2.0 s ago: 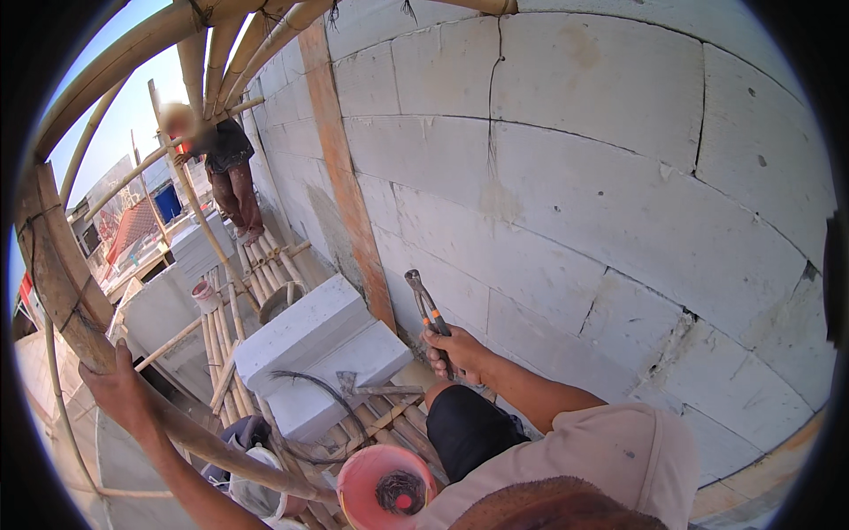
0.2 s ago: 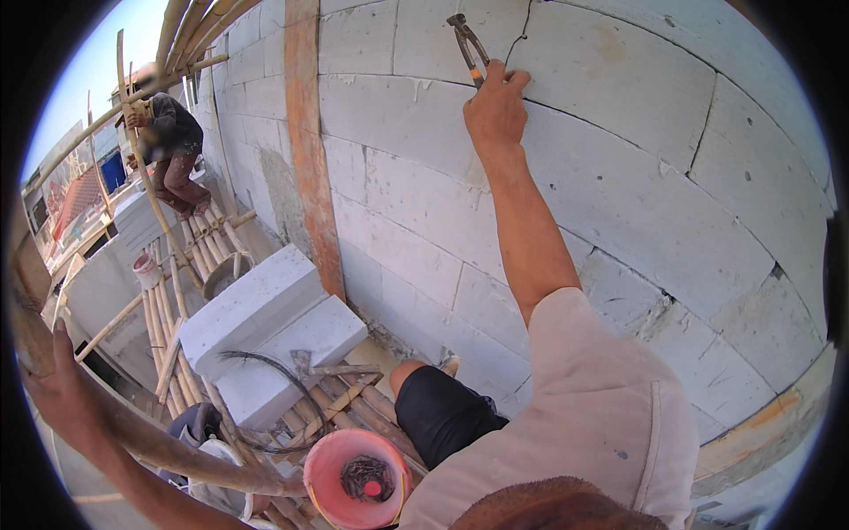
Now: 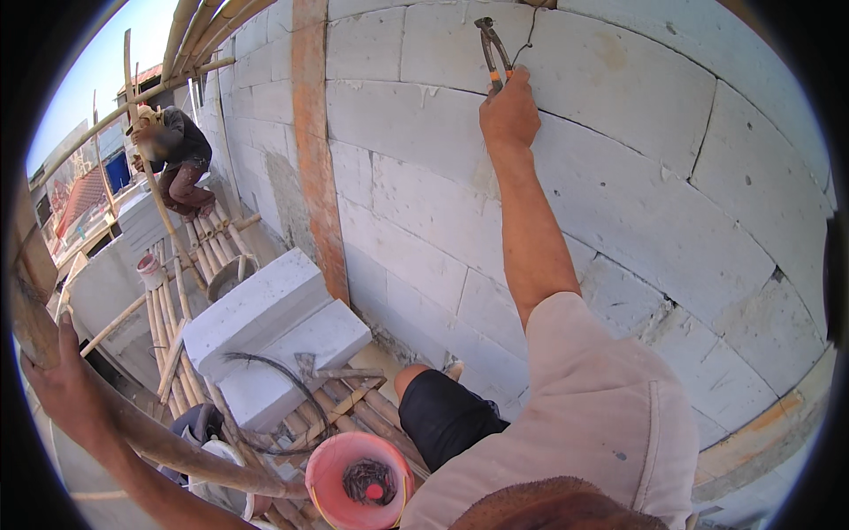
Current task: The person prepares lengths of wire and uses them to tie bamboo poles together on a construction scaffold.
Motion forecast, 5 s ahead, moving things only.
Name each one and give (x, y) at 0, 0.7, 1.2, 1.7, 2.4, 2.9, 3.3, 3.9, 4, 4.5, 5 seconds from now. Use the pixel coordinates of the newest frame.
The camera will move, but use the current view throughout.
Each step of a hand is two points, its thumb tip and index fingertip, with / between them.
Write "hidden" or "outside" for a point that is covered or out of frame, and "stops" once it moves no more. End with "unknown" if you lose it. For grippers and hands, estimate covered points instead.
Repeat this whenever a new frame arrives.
pincer pliers with orange and black handles: (496, 58) (495, 134) (391, 349) (386, 378) (387, 384) (380, 385) (390, 380) (370, 383) (375, 380) (362, 376) (376, 406)
left hand: (60, 320)/(31, 331) (67, 317)/(36, 329) (66, 319)/(38, 334) (67, 317)/(41, 335) (61, 325)/(37, 342) (60, 326)/(34, 337) (80, 315)/(45, 338) (67, 345)/(40, 364) (70, 317)/(41, 336) (69, 324)/(42, 341) (68, 314)/(39, 333)
right hand: (497, 93)/(514, 77) (504, 162)/(516, 132) (412, 361)/(413, 346) (406, 392)/(405, 375) (401, 392)/(401, 377) (395, 393)/(395, 379) (393, 381)/(391, 368) (390, 390)/(388, 377) (395, 390)/(396, 377) (375, 384)/(374, 370) (358, 405)/(361, 408)

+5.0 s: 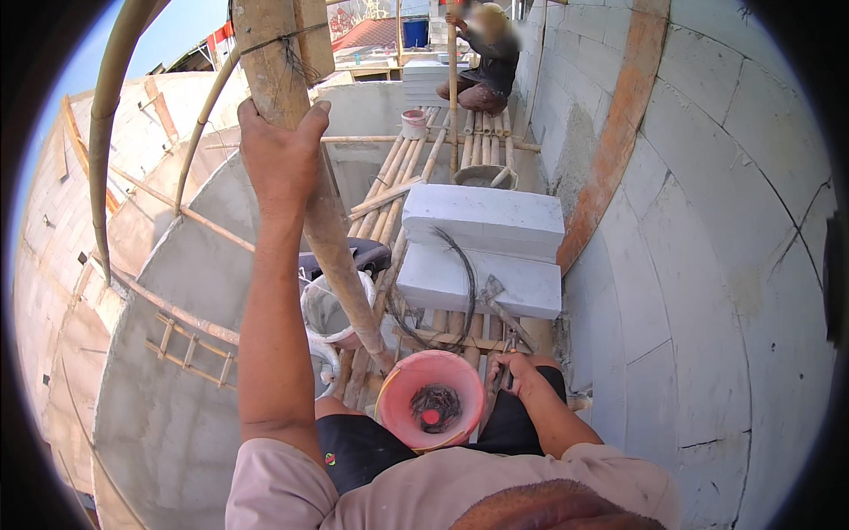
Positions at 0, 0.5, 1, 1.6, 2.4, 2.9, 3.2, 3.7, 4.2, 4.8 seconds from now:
pincer pliers with orange and black handles: (505, 367) (496, 378) (491, 378) (498, 378) (486, 29) (427, 164) (400, 236) (479, 382) (472, 372) (477, 353)
right hand: (495, 353)/(495, 357) (488, 371)/(486, 374) (482, 372)/(480, 377) (492, 367)/(490, 374) (470, 26)/(472, 28) (366, 162)/(368, 156) (408, 262)/(414, 253) (474, 372)/(472, 375) (463, 367)/(460, 369) (474, 347)/(473, 349)

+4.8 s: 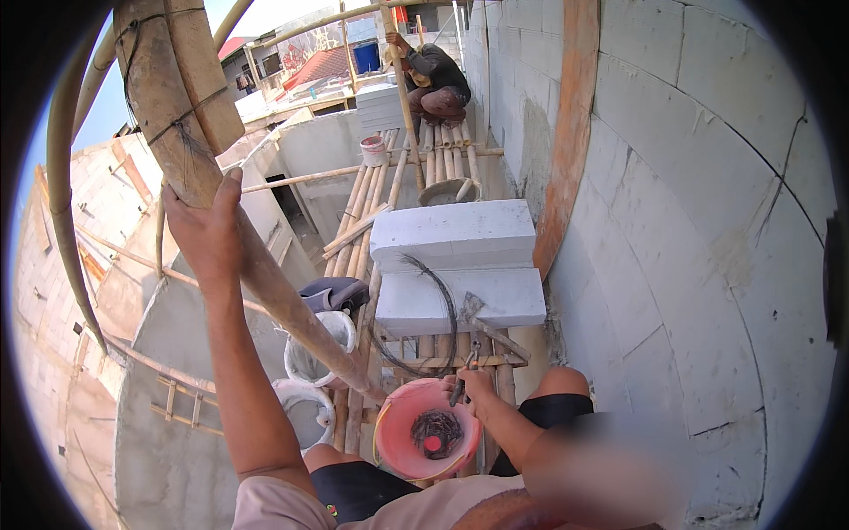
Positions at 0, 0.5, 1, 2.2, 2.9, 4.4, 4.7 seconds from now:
pincer pliers with orange and black handles: (464, 375) (471, 380) (468, 378) (306, 152) (396, 318) (452, 378) (466, 381)
right hand: (460, 369)/(460, 371) (469, 369)/(468, 375) (464, 367)/(465, 369) (301, 158)/(306, 160) (400, 340)/(398, 329) (451, 395)/(454, 386) (459, 392)/(461, 390)

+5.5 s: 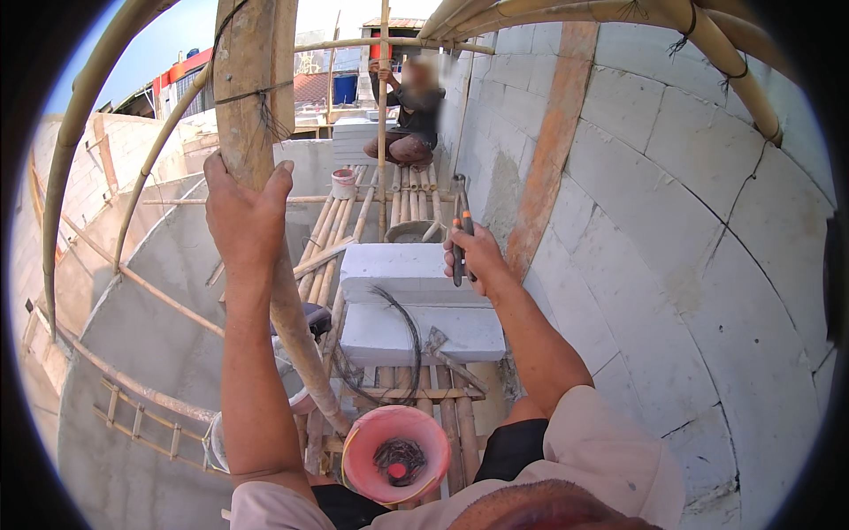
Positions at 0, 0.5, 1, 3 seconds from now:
pincer pliers with orange and black handles: (463, 228) (469, 85) (457, 99) (444, 320)
right hand: (453, 232)/(452, 235) (459, 74)/(457, 80) (440, 108)/(444, 108) (445, 332)/(446, 306)

